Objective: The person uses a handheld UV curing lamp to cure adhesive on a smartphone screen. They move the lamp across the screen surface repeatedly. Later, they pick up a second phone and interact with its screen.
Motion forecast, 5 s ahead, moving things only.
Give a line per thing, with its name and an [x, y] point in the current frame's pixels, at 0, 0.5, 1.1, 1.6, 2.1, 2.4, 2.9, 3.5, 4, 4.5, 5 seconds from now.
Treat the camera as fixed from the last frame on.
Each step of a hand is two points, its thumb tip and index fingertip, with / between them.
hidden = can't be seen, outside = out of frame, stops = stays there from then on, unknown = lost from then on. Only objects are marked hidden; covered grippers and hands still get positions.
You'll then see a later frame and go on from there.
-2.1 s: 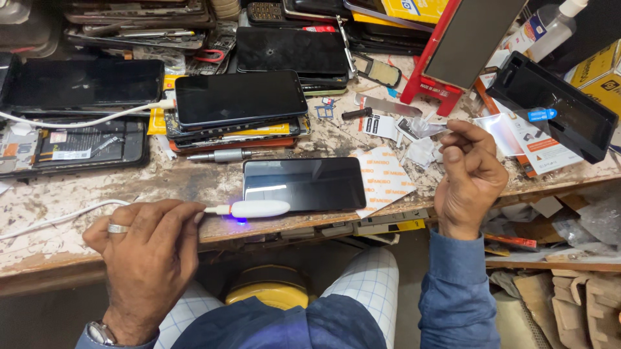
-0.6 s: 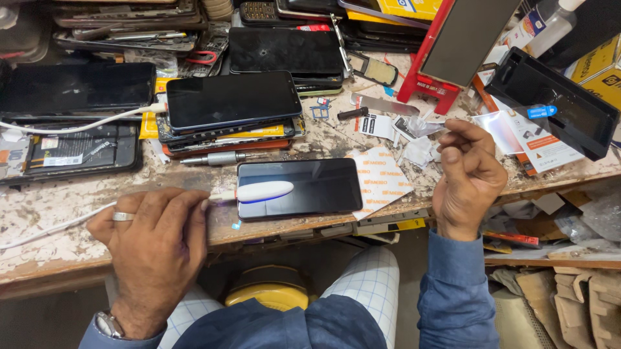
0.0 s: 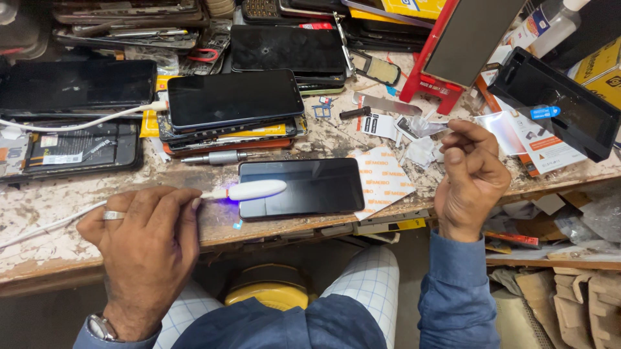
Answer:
white UV curing lamp with cable: [254, 189] [250, 171] [257, 163] [273, 162] [294, 158] [306, 156] [325, 157] [343, 162] [342, 173] [343, 187] [346, 202]
left hand: [194, 208]/[192, 195] [191, 189]/[189, 182] [199, 183]/[195, 176] [216, 177]/[215, 172] [237, 171]/[237, 164] [251, 169]/[249, 161] [273, 168]/[270, 158] [290, 170]/[290, 160] [287, 181]/[290, 172] [286, 196]/[290, 185] [288, 212]/[292, 200]

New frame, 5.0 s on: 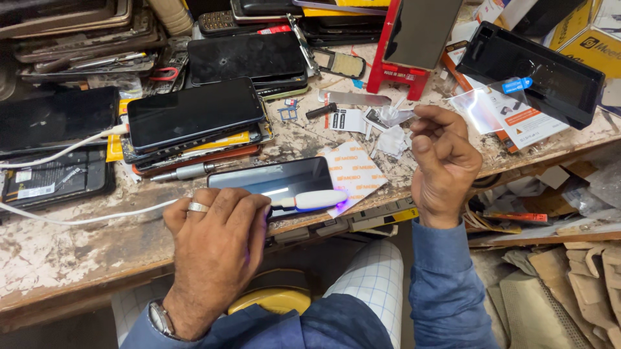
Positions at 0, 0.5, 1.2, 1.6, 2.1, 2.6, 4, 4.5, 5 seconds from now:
white UV curing lamp with cable: [318, 199] [316, 201] [314, 206] [309, 208] [295, 213] [277, 215] [236, 221] [231, 212] [227, 199]
left hand: [262, 215]/[263, 203] [261, 216]/[262, 203] [258, 225]/[260, 210] [252, 229]/[253, 215] [238, 237]/[237, 221] [219, 240]/[218, 225] [175, 242]/[173, 230] [170, 234]/[169, 222] [165, 223]/[166, 211]

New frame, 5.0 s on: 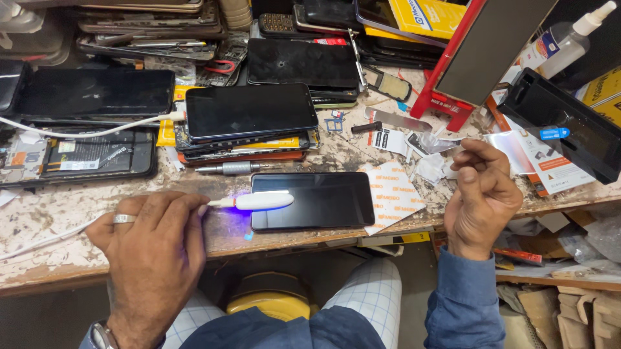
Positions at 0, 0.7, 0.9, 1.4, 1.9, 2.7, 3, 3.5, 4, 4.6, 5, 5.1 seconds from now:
white UV curing lamp with cable: [261, 201] [259, 188] [258, 184] [262, 177] [272, 171] [296, 171] [307, 172] [320, 171] [335, 171] [354, 178] [354, 188] [353, 192]
left hand: [198, 215]/[200, 203] [199, 201]/[198, 195] [197, 197]/[196, 192] [201, 190]/[202, 184] [215, 185]/[214, 177] [240, 182]/[240, 176] [249, 183]/[250, 173] [265, 181]/[265, 171] [283, 177]/[283, 166] [302, 183]/[302, 174] [301, 193]/[303, 184] [299, 198]/[301, 189]

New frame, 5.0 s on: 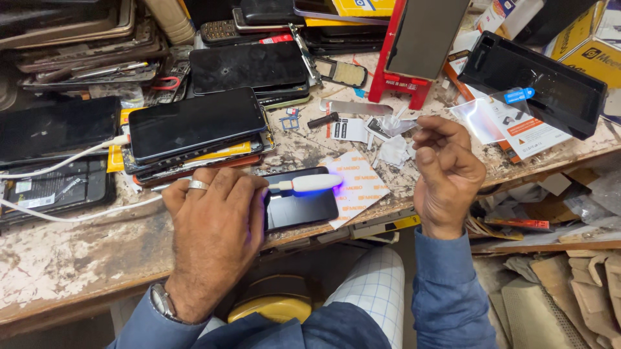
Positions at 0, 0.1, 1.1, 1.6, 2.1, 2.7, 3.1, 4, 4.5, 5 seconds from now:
white UV curing lamp with cable: [314, 182] [314, 186] [317, 215] [299, 219] [269, 225] [242, 228] [232, 223] [223, 193] [229, 181] [246, 177]
left hand: [261, 195]/[261, 186] [260, 200]/[260, 191] [260, 229]/[261, 221] [240, 240]/[241, 227] [209, 248]/[209, 236] [180, 252]/[178, 239] [168, 248]/[168, 237] [163, 218]/[162, 211] [170, 208]/[168, 200] [188, 197]/[187, 191]

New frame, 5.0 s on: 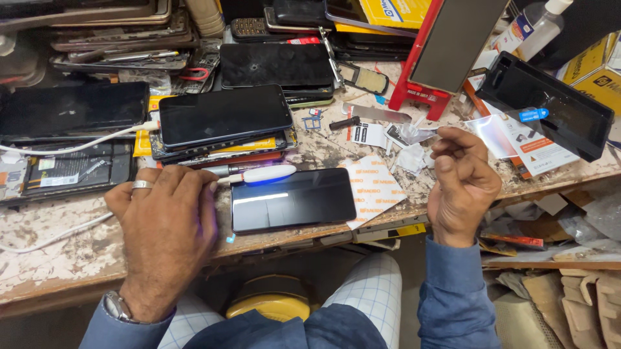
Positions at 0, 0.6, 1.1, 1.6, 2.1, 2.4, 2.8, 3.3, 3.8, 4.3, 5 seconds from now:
white UV curing lamp with cable: [267, 173] [287, 170] [304, 170] [318, 168] [331, 172] [333, 178] [333, 185] [335, 197] [339, 209] [331, 217] [306, 220]
left hand: [210, 188]/[209, 183] [231, 183]/[231, 177] [249, 181]/[249, 172] [266, 177]/[265, 167] [279, 178]/[278, 168] [282, 185]/[282, 175] [282, 191]/[282, 183] [283, 202]/[284, 193] [286, 213]/[287, 205] [274, 225]/[277, 217] [246, 234]/[249, 223]

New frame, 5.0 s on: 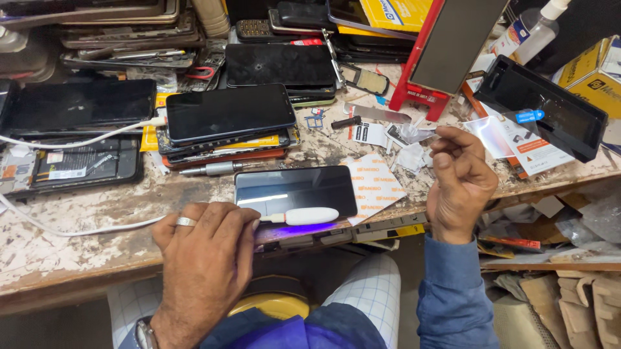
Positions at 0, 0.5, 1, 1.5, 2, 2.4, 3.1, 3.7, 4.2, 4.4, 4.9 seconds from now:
white UV curing lamp with cable: [309, 216] [286, 220] [269, 222] [254, 218] [249, 219] [250, 221] [250, 221] [250, 221] [250, 222] [249, 221] [247, 210]
left hand: [250, 229]/[253, 218] [225, 234]/[227, 221] [208, 238]/[208, 227] [192, 230]/[192, 222] [185, 230]/[188, 221] [186, 235]/[188, 225] [189, 235]/[189, 228] [189, 235]/[189, 228] [189, 237]/[189, 228] [189, 235]/[188, 227] [186, 224]/[187, 216]

